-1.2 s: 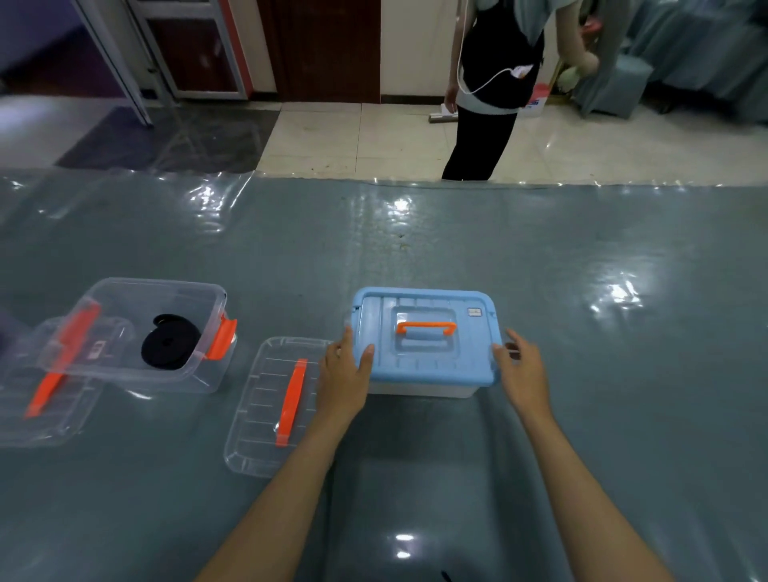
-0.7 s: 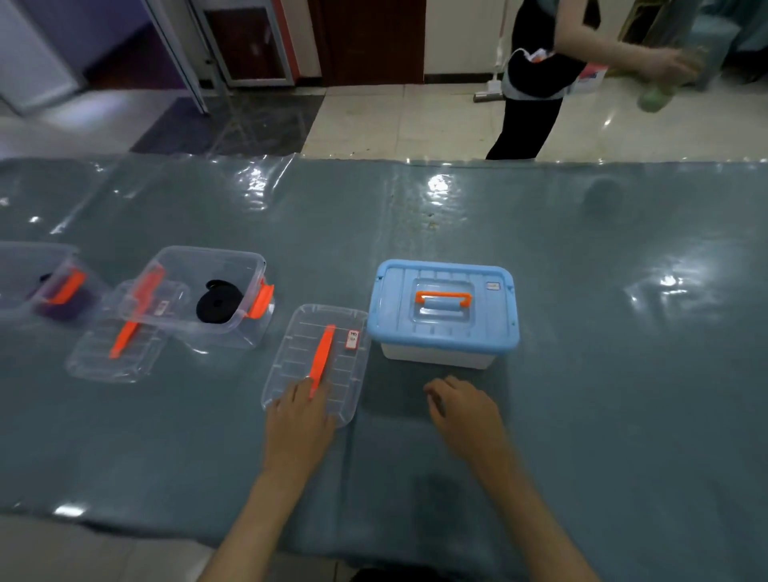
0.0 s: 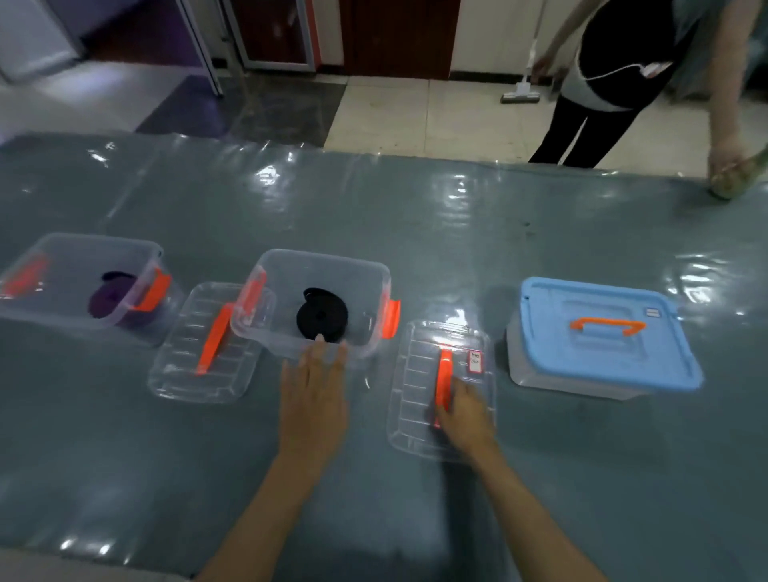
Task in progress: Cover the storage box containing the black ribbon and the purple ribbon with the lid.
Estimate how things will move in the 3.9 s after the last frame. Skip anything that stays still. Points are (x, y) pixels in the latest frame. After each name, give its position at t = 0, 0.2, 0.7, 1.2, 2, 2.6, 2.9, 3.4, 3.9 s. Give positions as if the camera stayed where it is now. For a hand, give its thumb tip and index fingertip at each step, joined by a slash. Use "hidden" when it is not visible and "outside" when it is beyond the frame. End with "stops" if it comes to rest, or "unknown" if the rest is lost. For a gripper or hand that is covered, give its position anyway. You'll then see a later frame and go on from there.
clear lid with orange handle: (443, 388) (442, 387) (445, 380) (329, 303) (322, 302) (314, 299) stops
left hand: (330, 394)/(336, 346) (303, 389)/(321, 335) (315, 394)/(321, 337) (243, 305)/(242, 282) (249, 294)/(246, 283) (234, 314)/(238, 294) (205, 406)/(214, 387) (106, 401)/(118, 377) (39, 354)/(39, 297)
right hand: (443, 404)/(449, 388) (436, 390)/(455, 375) (440, 389)/(451, 375) (331, 316)/(327, 293) (380, 301)/(384, 307) (371, 329)/(381, 312) (335, 403)/(339, 392) (233, 398)/(240, 396) (183, 362)/(198, 347)

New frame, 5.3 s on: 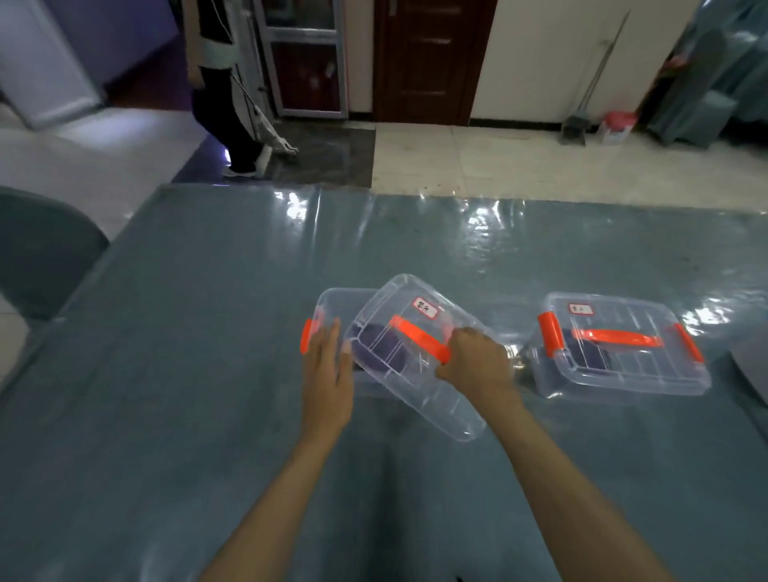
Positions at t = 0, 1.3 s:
clear lid with orange handle: (422, 352) (384, 335)
left hand: (346, 344)/(335, 317) (320, 323)/(315, 315)
right hand: (440, 366)/(455, 348) (443, 329)/(450, 320)

